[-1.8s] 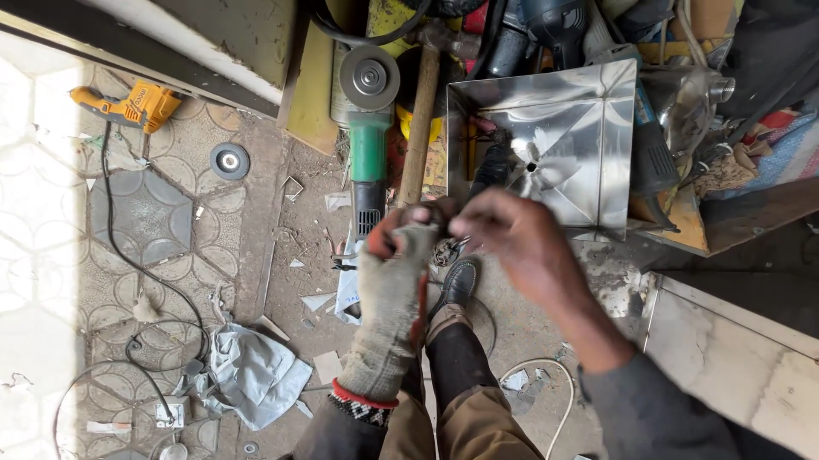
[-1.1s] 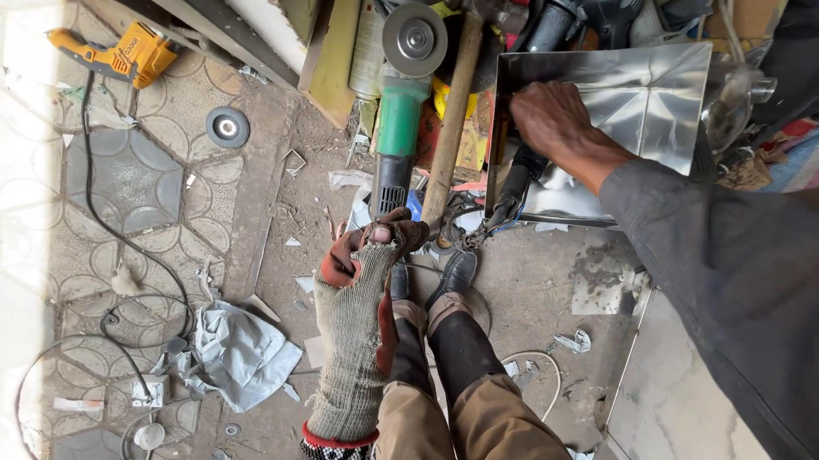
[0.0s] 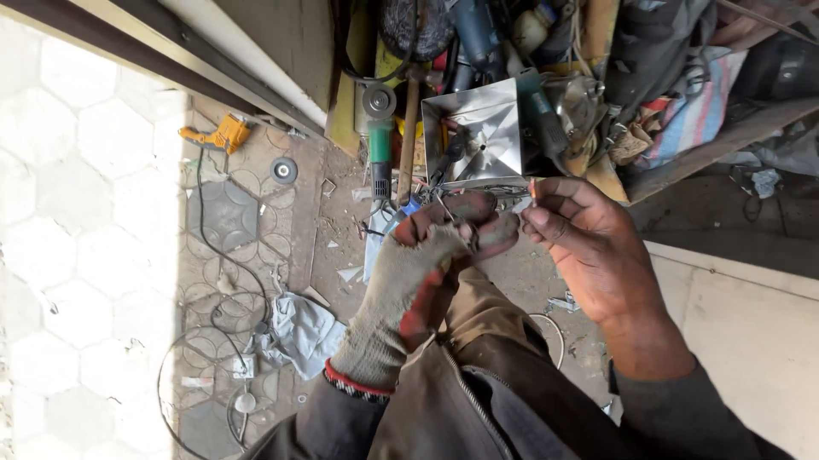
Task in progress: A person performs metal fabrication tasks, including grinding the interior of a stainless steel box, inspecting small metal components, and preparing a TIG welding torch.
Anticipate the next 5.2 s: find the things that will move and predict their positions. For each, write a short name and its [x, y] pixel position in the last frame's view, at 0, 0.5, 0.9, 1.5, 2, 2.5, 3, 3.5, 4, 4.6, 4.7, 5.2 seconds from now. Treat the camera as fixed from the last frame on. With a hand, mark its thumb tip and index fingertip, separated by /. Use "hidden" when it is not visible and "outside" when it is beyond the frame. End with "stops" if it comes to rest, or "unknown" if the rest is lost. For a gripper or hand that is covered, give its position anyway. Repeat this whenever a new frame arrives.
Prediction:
thin tungsten electrode rod: [445, 208] [432, 237] [492, 252] [566, 304] [609, 334] [610, 346] [653, 399] [652, 374] [682, 419] [654, 372] [652, 371] [666, 373]
small copper collet: [532, 193] [557, 250] [617, 269] hidden hidden hidden [610, 349] [615, 309] [642, 385] [607, 329] [603, 325] [633, 358]
left hand: [466, 257]/[445, 200] [426, 378]/[501, 257] [539, 284]/[587, 239] [659, 353]/[678, 345] [560, 262]/[617, 212] [610, 319]/[653, 248] [680, 404]/[696, 362] [633, 392]/[634, 324] outside/[771, 414] [684, 399]/[701, 351] [674, 390]/[689, 343] [685, 391]/[692, 353]
right hand: [534, 215]/[534, 190] [551, 293]/[566, 279] [570, 301]/[590, 279] [636, 328]/[606, 298] [633, 386]/[620, 378] [628, 390]/[619, 390] [665, 418]/[650, 395] [661, 404]/[638, 379] [684, 415]/[665, 399] [670, 377]/[651, 346] [671, 379]/[649, 347] [679, 372]/[662, 352]

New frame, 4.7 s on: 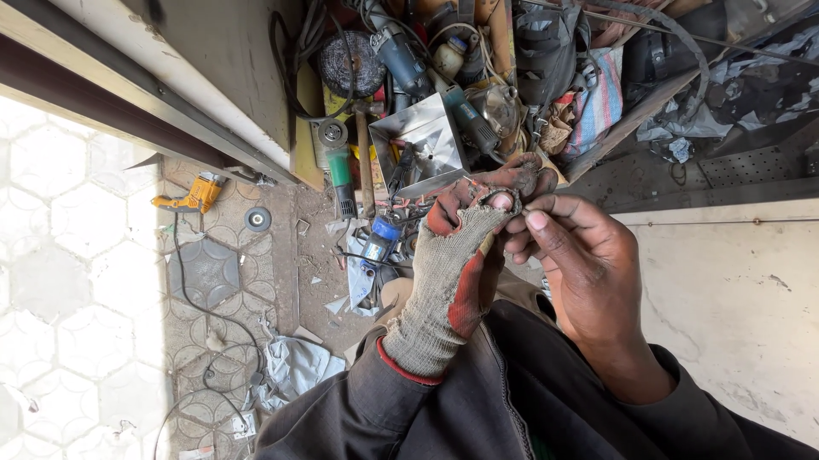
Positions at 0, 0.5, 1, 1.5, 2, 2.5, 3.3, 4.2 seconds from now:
thin tungsten electrode rod: [520, 215] [528, 214] [518, 220] [515, 226] [521, 231] [524, 221] [485, 208] [463, 211]
small copper collet: [476, 185] [497, 200] [479, 195] [475, 198] [485, 206] [498, 207] [507, 212] [511, 229]
left hand: [518, 206]/[529, 186] [524, 205]/[529, 188] [504, 204]/[515, 189] [506, 209]/[517, 198] [513, 218]/[512, 211] [511, 227]/[524, 210] [477, 201]/[501, 193] [449, 189]/[456, 190]
right hand: [535, 220]/[524, 211] [542, 218]/[535, 214] [535, 226]/[525, 215] [533, 231]/[523, 222] [539, 235]/[532, 219] [541, 232]/[540, 214] [536, 230]/[540, 212] [535, 248]/[545, 245]

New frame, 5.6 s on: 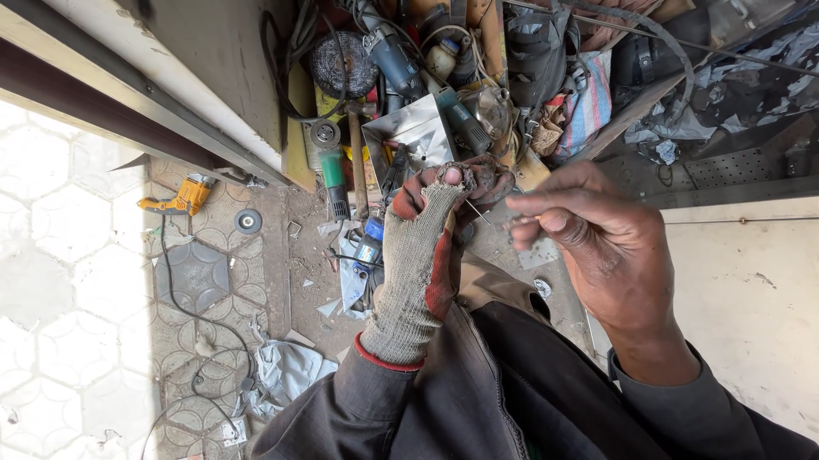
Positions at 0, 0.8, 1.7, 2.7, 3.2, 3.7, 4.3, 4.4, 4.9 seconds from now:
thin tungsten electrode rod: [476, 211] [481, 222] [474, 218] [475, 225] [484, 230] [523, 228] [510, 199] [509, 198] [498, 210]
small copper collet: [525, 221] [542, 258] [542, 208] [547, 212] [528, 210] [510, 208] hidden hidden hidden
left hand: [455, 170]/[444, 191] [467, 186]/[469, 183] [449, 181]/[451, 179] [458, 190]/[467, 185] [467, 191]/[473, 193] [525, 229]/[529, 182] [487, 237]/[501, 180] [485, 238]/[493, 177] [429, 188]/[444, 164]
right hand: [545, 218]/[517, 200] [548, 215]/[543, 229] [568, 180]/[537, 207] [531, 220]/[528, 203] [490, 238]/[488, 224] [521, 220]/[525, 207] [521, 217]/[525, 209] [524, 219]/[530, 209] [514, 217]/[517, 213]

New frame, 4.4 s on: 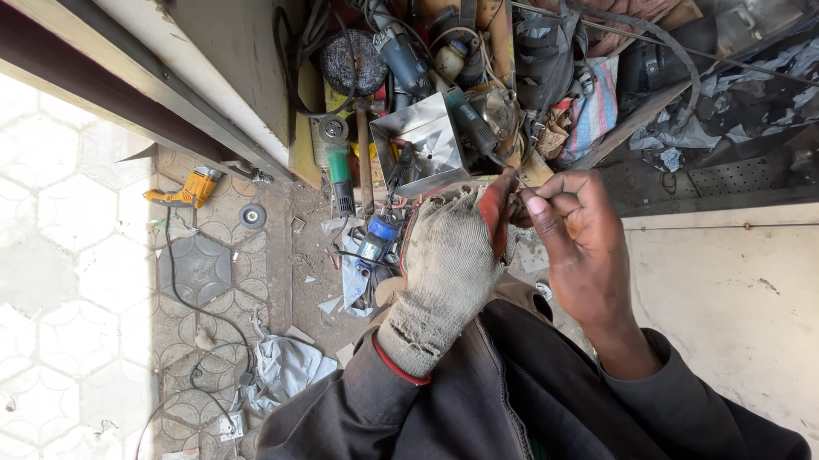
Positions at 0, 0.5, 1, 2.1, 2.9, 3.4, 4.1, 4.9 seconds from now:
thin tungsten electrode rod: [522, 185] [511, 195] [494, 194] [485, 198] [484, 198] [480, 195] [486, 188] [485, 189]
small copper collet: hidden hidden hidden [441, 158] [457, 171] [453, 170] [468, 170] [498, 160]
left hand: [496, 225]/[507, 164] [445, 170]/[461, 147] [428, 167]/[451, 139] [447, 177]/[478, 156] [473, 181]/[494, 170] [467, 179]/[497, 179] [486, 185]/[506, 183] [478, 182]/[483, 156]
right hand: [537, 204]/[543, 196] [527, 202]/[530, 199] [498, 214]/[496, 210] [502, 214]/[496, 194] [509, 210]/[503, 206] [506, 214]/[500, 203] [512, 214]/[511, 205] [504, 205]/[503, 194]

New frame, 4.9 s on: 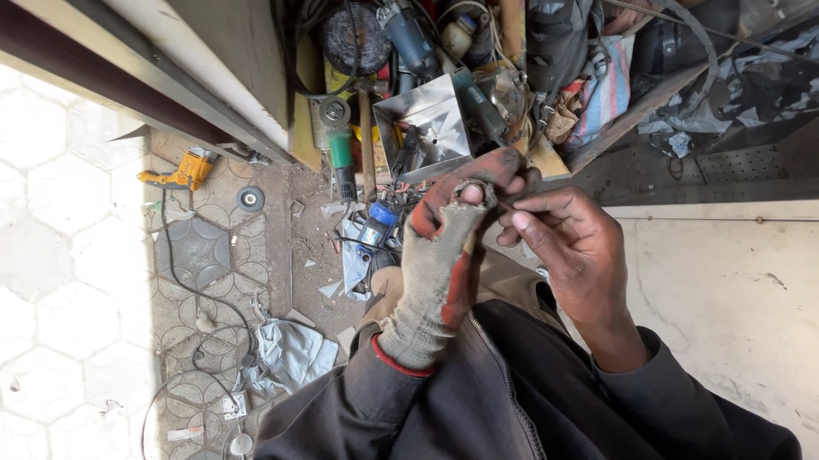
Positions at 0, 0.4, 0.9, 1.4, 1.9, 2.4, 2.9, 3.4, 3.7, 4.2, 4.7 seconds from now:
TIG welding torch with pink nozzle: [404, 151] [404, 151] [404, 151] [404, 151] [417, 132] [408, 136] [450, 143] [463, 169] [463, 169] [472, 178] [420, 166]
thin tungsten electrode rod: [502, 204] [527, 165] [538, 153] [546, 122] [545, 115] [551, 97] [506, 51] [493, 74] [498, 81] [491, 87] hidden
small copper collet: [517, 174] [529, 167] [541, 155] [553, 125] [554, 117] [559, 99] [515, 54] [502, 78] [506, 84] [496, 89] hidden
left hand: [496, 203]/[501, 171] [532, 141]/[526, 123] [517, 139]/[508, 138] [502, 124]/[508, 92] [436, 125]/[413, 129] [417, 141]/[420, 141] [449, 137]/[469, 133] [446, 181]/[474, 164] [456, 189]/[459, 174] [464, 188]/[467, 162] [427, 187]/[421, 166]
right hand: [520, 220]/[519, 207] [537, 184]/[542, 175] [553, 168]/[555, 163] [577, 140]/[579, 137] [575, 126]/[578, 123] [578, 105]/[579, 104] [537, 56]/[538, 57] [520, 85]/[523, 78] [526, 94]/[528, 81] [500, 101]/[515, 77] [454, 114]/[454, 117]

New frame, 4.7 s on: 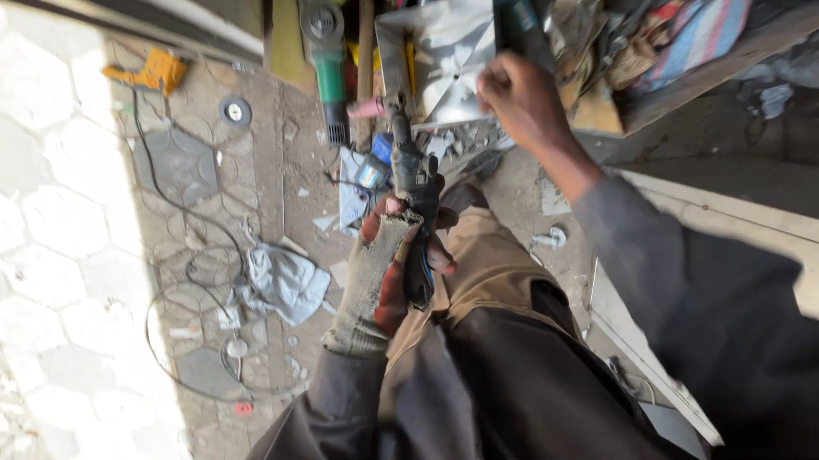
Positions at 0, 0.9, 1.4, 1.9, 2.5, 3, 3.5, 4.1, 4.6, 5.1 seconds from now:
TIG welding torch with pink nozzle: [412, 172] [400, 172] [437, 222] [463, 292] [443, 302] [452, 355] [464, 365] [455, 387] [466, 422] [404, 357]
left hand: [399, 266]/[402, 209] [403, 191]/[411, 188] [440, 272]/[439, 250] [448, 340]/[409, 330] [437, 361]/[409, 363] [443, 401]/[415, 379] [447, 397]/[383, 404] [446, 427]/[401, 411] outside/[438, 415] outside/[401, 348]
right hand: [478, 84]/[477, 88] [428, 53]/[433, 50] [431, 147]/[444, 161] [501, 256]/[537, 190] [541, 375]/[545, 331] [589, 396]/[592, 327] [605, 398]/[609, 343] [577, 347]/[580, 316] [602, 385]/[569, 351] outside/[459, 320]

